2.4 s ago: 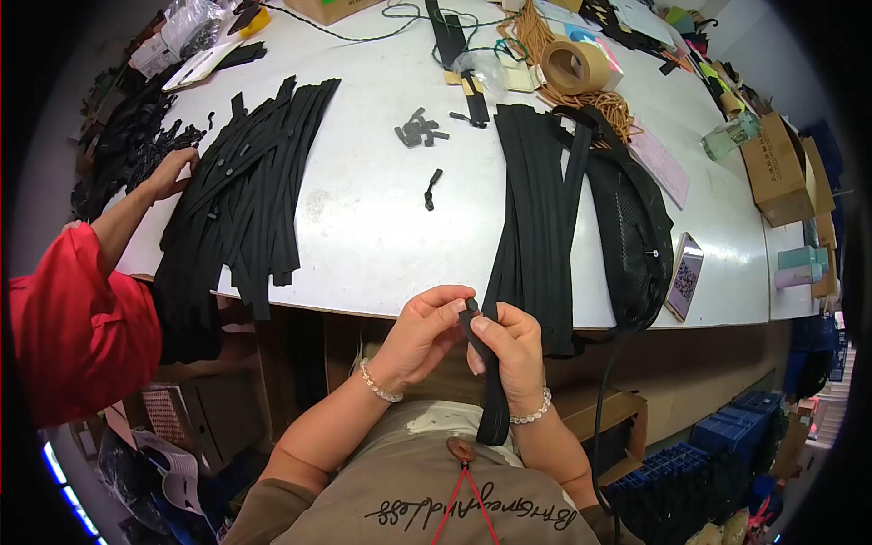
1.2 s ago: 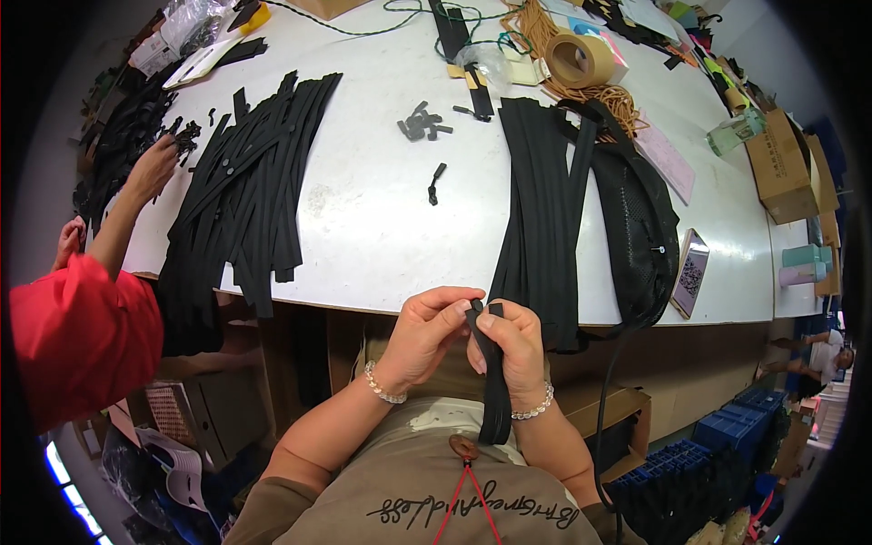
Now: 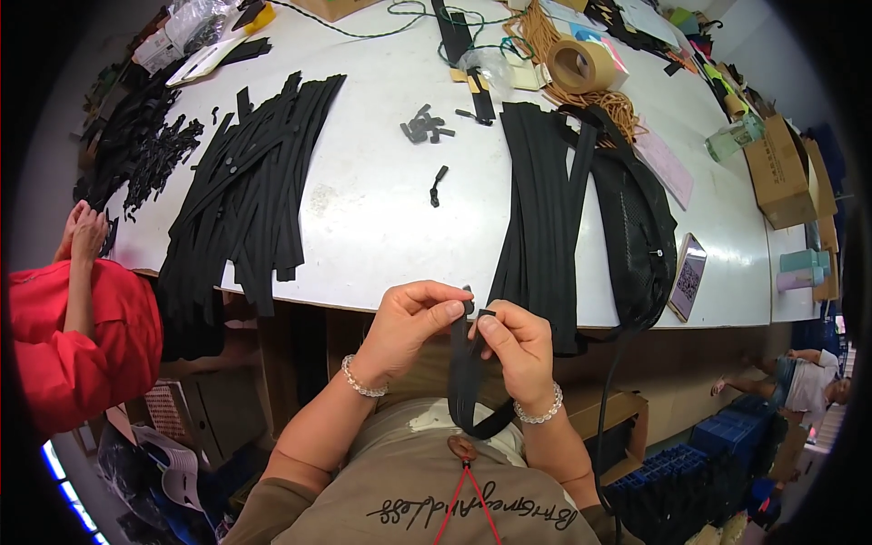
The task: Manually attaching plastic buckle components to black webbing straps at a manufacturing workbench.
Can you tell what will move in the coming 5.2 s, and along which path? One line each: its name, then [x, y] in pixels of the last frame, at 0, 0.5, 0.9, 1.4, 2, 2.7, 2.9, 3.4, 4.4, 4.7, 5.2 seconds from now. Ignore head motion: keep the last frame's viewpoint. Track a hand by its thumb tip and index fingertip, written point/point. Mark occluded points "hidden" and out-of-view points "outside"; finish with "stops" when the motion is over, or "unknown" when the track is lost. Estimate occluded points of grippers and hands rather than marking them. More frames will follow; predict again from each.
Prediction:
black zipper tape strap: [465, 395] [462, 375] [456, 376] [451, 372] [452, 376] [455, 378] [457, 372] [464, 368] [457, 371] [461, 375] [469, 358]
black zipper slider with pull tab: [467, 300] [466, 327] [462, 345] [461, 329] [459, 342] [463, 350] [467, 328] [463, 321] [453, 325] [461, 317] [467, 320]
left hand: [455, 304]/[466, 297] [457, 328]/[462, 321] [455, 345]/[462, 339] [450, 329]/[460, 323] [452, 337]/[456, 336] [455, 350]/[458, 350] [459, 340]/[466, 326] [458, 359]/[463, 335] [461, 356]/[446, 329] [466, 354]/[452, 331] [467, 351]/[466, 341]
right hand: [486, 318]/[481, 332] [477, 339]/[482, 353] [468, 358]/[482, 368] [468, 341]/[464, 350] [466, 350]/[477, 363] [467, 355]/[475, 366] [473, 341]/[472, 349] [474, 347]/[474, 346] [467, 355]/[465, 338] [475, 343]/[476, 332] [488, 341]/[481, 328]

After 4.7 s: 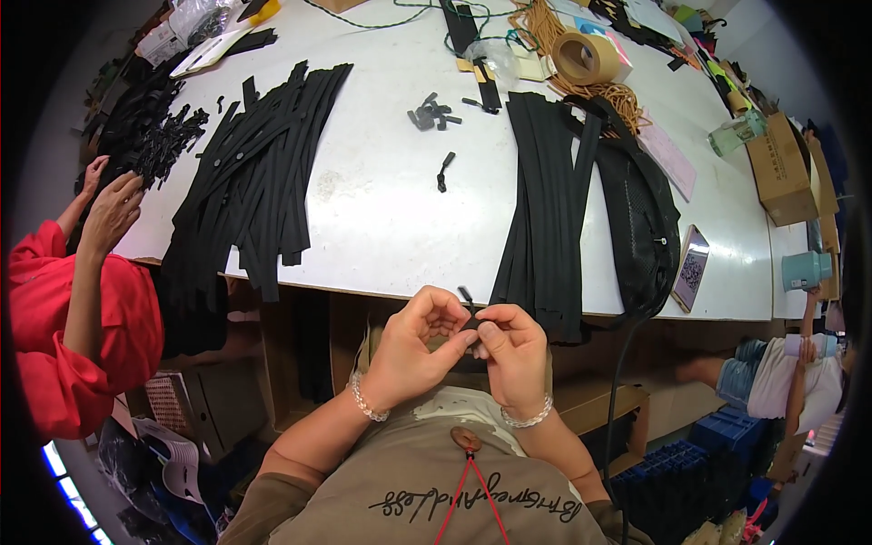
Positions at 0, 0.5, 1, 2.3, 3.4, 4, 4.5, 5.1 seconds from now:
black zipper tape strap: [467, 360] [475, 342] [476, 338] [477, 340] [478, 361] [450, 401] [442, 369] [434, 340]
black zipper slider with pull tab: [467, 301] [473, 304] [475, 300] [467, 308] [475, 349] [472, 351] [449, 278] [442, 250]
left hand: [473, 338]/[459, 315] [473, 335]/[472, 325] [468, 339]/[465, 330] [469, 341]/[458, 320] [473, 367]/[462, 349] [465, 366]/[467, 339] [435, 294]/[440, 266] [423, 266]/[428, 241]
right hand: [481, 327]/[482, 317] [495, 325]/[487, 312] [489, 328]/[484, 317] [488, 332]/[484, 321] [491, 357]/[486, 348] [491, 373]/[490, 349] outside [532, 330]/[535, 306]

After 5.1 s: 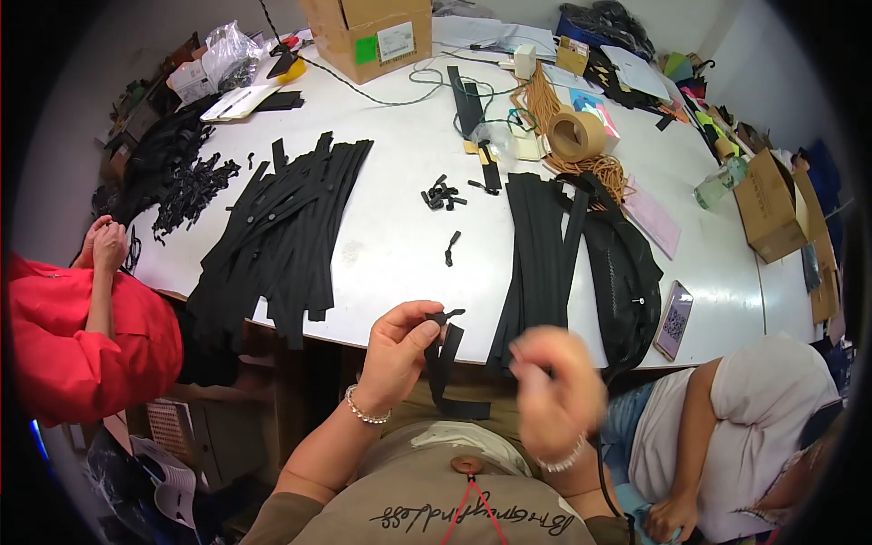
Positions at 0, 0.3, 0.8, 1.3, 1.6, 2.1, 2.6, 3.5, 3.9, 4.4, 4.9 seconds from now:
black zipper slider with pull tab: [447, 315] [444, 314] [439, 324] [439, 333] [442, 337] [441, 346] [444, 350] [445, 358] [451, 380] [452, 371] [450, 370]
left hand: [431, 327]/[436, 307] [433, 322]/[440, 305] [431, 327]/[440, 318] [431, 334]/[438, 327] [433, 339]/[436, 333] [433, 350]/[433, 344] [431, 360]/[432, 352] [441, 373]/[442, 355] [447, 389]/[448, 378] [447, 372]/[447, 373] [443, 372]/[443, 369]
right hand: [514, 376]/[515, 358] [457, 336]/[459, 335] [452, 338]/[462, 348] [451, 344]/[458, 355] [450, 346]/[460, 355] [452, 357]/[457, 359] [454, 363]/[458, 362] [458, 366]/[458, 364] [463, 387]/[461, 385] [462, 375]/[458, 375] [460, 374]/[459, 374]

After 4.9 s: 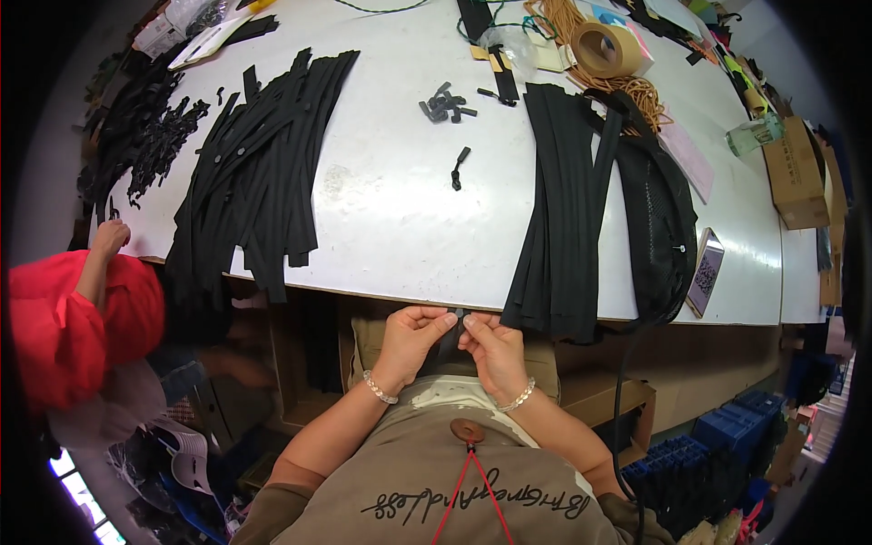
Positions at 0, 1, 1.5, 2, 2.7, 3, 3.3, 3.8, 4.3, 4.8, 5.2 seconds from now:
black zipper tape strap: [447, 345] [449, 359] [452, 362] [458, 371] [454, 361] [451, 352] [449, 345] [444, 349] [449, 359] [458, 362] [461, 361]
black zipper slider with pull tab: [459, 316] [452, 340] [454, 341] [470, 340] [456, 330] [456, 331] [460, 312] [453, 303] [459, 307] [458, 311] [463, 307]
left hand: [452, 318]/[451, 314] [442, 349]/[438, 344] [447, 351]/[441, 346] [453, 369]/[452, 360] [448, 346]/[446, 343] [450, 338]/[447, 336] [450, 326]/[447, 326] [441, 319]/[442, 322] [458, 331]/[450, 338] [451, 319]/[459, 336] [460, 340]/[457, 332]
right hand: [471, 320]/[469, 320] [462, 354]/[465, 343] [465, 352]/[466, 346] [471, 367]/[478, 361] [463, 351]/[470, 351] [454, 350]/[461, 350] [457, 335]/[463, 339] [450, 334]/[459, 342] [460, 337]/[463, 337] [466, 331]/[474, 333] [472, 340]/[471, 323]

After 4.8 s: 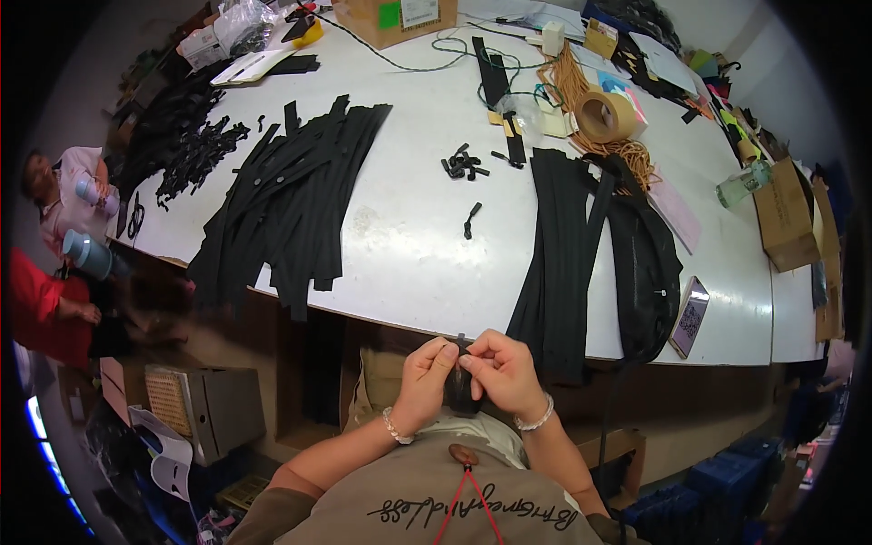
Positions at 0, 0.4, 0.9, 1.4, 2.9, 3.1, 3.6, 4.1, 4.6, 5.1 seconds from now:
black zipper tape strap: [459, 387] [462, 385] [458, 391] [453, 391] [455, 389] [460, 378] [468, 378] [473, 369] [471, 365] [459, 370]
black zipper slider with pull tab: [462, 342] [468, 337] [469, 338] [463, 353] [459, 353] [462, 350] [475, 354] [483, 339] [475, 356] [479, 339]
left hand: [456, 348]/[461, 365] [463, 366]/[461, 360] [463, 372]/[461, 366] [462, 365]/[459, 369] [457, 369]/[452, 378] [459, 365]/[460, 363] [466, 363]/[473, 349] [459, 370]/[468, 360] [466, 366]/[474, 351] [461, 357]/[470, 345]

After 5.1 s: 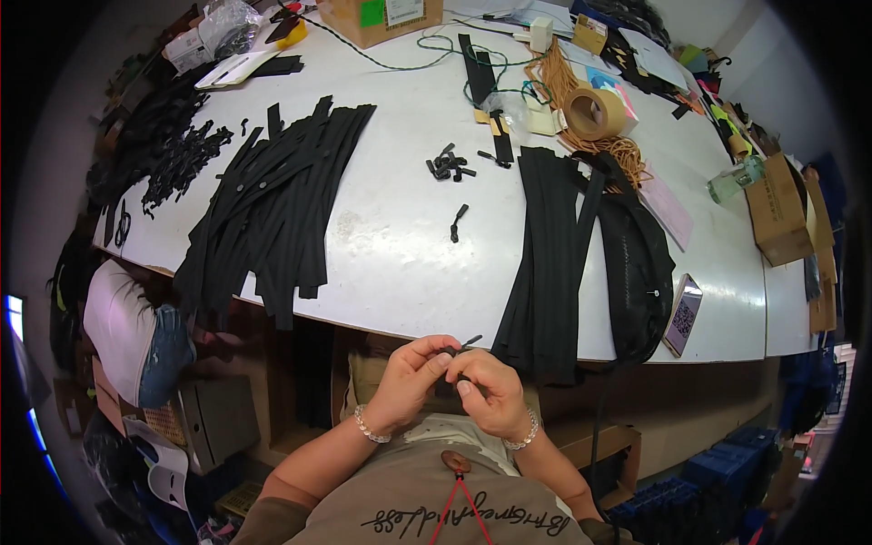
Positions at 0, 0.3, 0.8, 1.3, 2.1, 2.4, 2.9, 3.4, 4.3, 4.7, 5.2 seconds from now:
black zipper tape strap: [448, 376] [459, 372] [460, 389] [456, 397] [465, 399] [466, 401] [458, 386] [457, 393] [458, 382] [461, 379] [456, 392]
black zipper slider with pull tab: [467, 343] [457, 336] [461, 366] [460, 379] [465, 384] [463, 384] [469, 367] [460, 367] [462, 365] [465, 364] [458, 373]
left hand: [450, 362]/[459, 350] [454, 359]/[454, 341] [453, 367]/[455, 361] [453, 379]/[455, 373] [458, 396]/[454, 382] [452, 401]/[452, 394] [457, 396]/[455, 373] [451, 397]/[447, 386] [454, 387]/[449, 373] [458, 385]/[452, 371] [455, 396]/[451, 384]
right hand: [463, 381]/[465, 381] [480, 360]/[476, 368] [470, 375]/[479, 387] [467, 385]/[478, 393] [472, 386]/[473, 381] [473, 391]/[474, 385] [466, 391]/[470, 386] [467, 391]/[469, 386] [467, 384]/[469, 381] [468, 382]/[470, 380] [466, 393]/[462, 382]

